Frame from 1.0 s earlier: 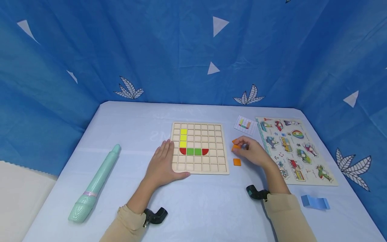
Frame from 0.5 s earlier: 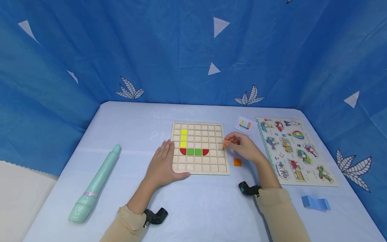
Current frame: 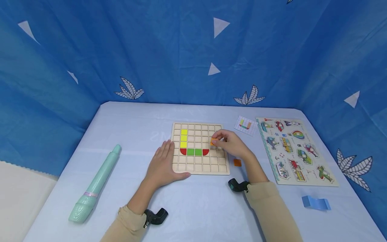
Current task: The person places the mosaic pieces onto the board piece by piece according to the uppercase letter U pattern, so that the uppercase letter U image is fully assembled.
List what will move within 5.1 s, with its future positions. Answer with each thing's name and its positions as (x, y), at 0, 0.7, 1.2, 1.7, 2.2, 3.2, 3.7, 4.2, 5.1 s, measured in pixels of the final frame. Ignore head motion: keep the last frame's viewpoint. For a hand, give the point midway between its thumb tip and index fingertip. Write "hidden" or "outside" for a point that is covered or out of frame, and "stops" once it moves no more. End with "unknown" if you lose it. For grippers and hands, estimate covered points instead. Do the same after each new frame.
orange square mosaic piece: (214, 141) (206, 143) stops
right hand: (212, 141) (205, 141) (204, 143) (203, 144) (204, 145) (212, 141) (231, 140) (237, 143) (237, 144)

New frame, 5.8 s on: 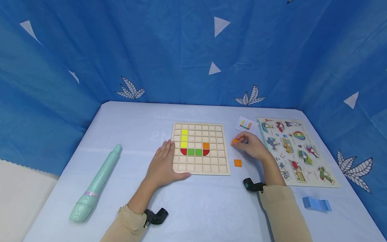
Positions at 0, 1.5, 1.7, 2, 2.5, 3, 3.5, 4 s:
orange square mosaic piece: (235, 142) (206, 137) stops
right hand: (236, 142) (204, 137) (204, 137) (204, 137) (204, 138) (204, 139) (203, 138) (211, 135)

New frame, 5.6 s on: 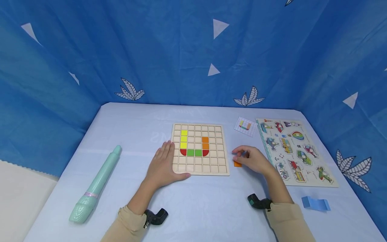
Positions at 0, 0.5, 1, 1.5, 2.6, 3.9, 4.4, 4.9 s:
orange square mosaic piece: (238, 163) (237, 163) (237, 162) (238, 160) (224, 135) (206, 133) stops
right hand: (233, 157) (236, 162) (237, 165) (237, 163) (222, 136) (204, 133) stops

